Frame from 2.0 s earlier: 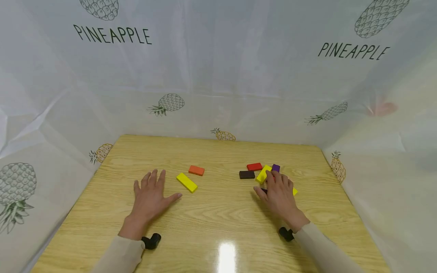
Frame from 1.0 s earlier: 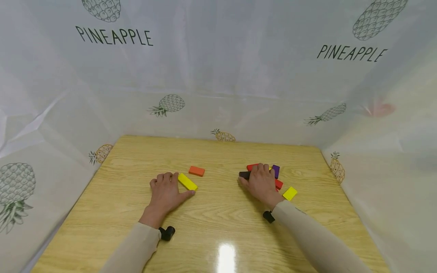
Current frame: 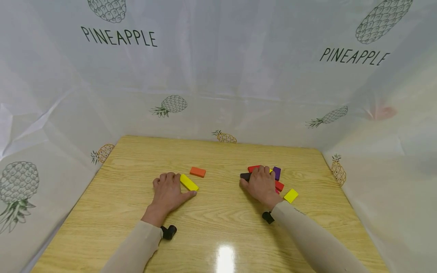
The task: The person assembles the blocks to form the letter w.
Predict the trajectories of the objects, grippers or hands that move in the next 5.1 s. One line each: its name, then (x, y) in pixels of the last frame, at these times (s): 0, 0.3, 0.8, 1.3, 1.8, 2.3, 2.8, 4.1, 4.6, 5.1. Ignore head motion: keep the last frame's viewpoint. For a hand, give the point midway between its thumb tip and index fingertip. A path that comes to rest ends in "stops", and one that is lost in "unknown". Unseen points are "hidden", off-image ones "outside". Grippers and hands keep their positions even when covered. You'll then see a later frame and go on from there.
long yellow block: (189, 183) (191, 184) (199, 198) (202, 201) stops
dark brown block: (246, 176) (246, 176) (246, 176) (246, 176) (246, 177) (246, 176) (242, 175) (207, 174) (199, 180) (196, 181)
left hand: (187, 186) (189, 187) (198, 201) (201, 204) (203, 210) stops
right hand: (251, 181) (251, 181) (252, 180) (252, 181) (252, 180) (251, 182) (246, 178) (209, 176) (200, 181) (197, 183)

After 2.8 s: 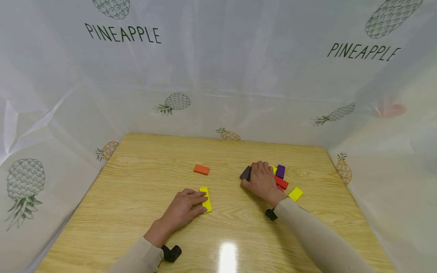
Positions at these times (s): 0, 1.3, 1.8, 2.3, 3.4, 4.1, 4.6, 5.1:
dark brown block: (246, 173) (211, 171) (203, 178) stops
right hand: (250, 176) (213, 174) (204, 179) (201, 181) (203, 181) (204, 181) (213, 178) (221, 179)

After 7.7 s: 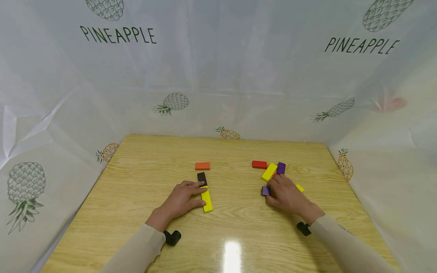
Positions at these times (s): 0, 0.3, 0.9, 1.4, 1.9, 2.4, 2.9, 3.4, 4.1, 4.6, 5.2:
small purple square block: (266, 191) (258, 192) (233, 200) (222, 206) (218, 211) (217, 214) stops
right hand: (270, 194) (263, 195) (237, 204) (225, 210) (221, 214) (219, 217) (219, 218) (219, 218) (221, 209) (221, 189) (208, 168)

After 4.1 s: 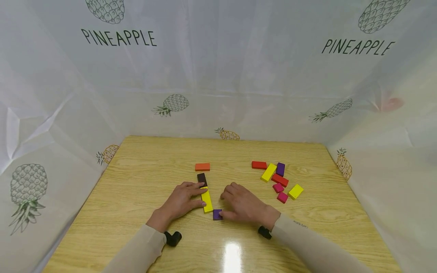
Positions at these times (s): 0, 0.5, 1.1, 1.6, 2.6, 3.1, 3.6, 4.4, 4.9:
orange block: (203, 167) (203, 167) (203, 167) (203, 167) (223, 172) (223, 172) (226, 171) (229, 183) (227, 194)
right hand: (221, 209) (221, 190) (208, 168) (210, 169) (228, 176) (226, 173) (230, 172) (233, 185) (231, 197)

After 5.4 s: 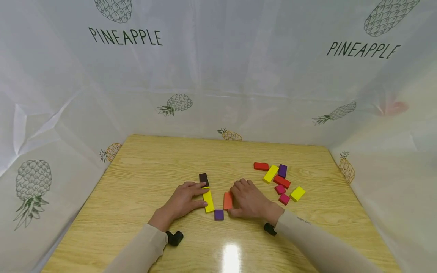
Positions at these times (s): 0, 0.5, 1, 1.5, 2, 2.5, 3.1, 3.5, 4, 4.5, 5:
red block: (261, 166) (261, 166) (261, 166) (261, 166) (261, 166) (256, 166) (257, 168) (259, 168) (257, 167) (252, 167) (241, 170)
right hand: (231, 204) (231, 205) (231, 205) (230, 203) (244, 182) (258, 168) (258, 169) (265, 173) (263, 172) (257, 171) (246, 173)

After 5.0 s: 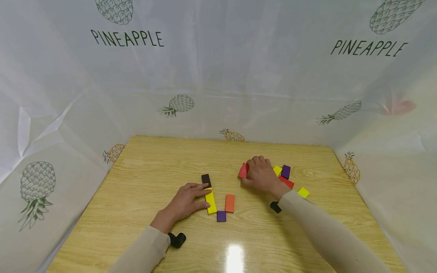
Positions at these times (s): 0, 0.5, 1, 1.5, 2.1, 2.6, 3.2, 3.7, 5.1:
red block: (244, 171) (233, 176) (231, 180) (231, 182) (231, 183) (231, 186) stops
right hand: (248, 174) (237, 179) (234, 183) (234, 185) (234, 185) (234, 187) (233, 188) stops

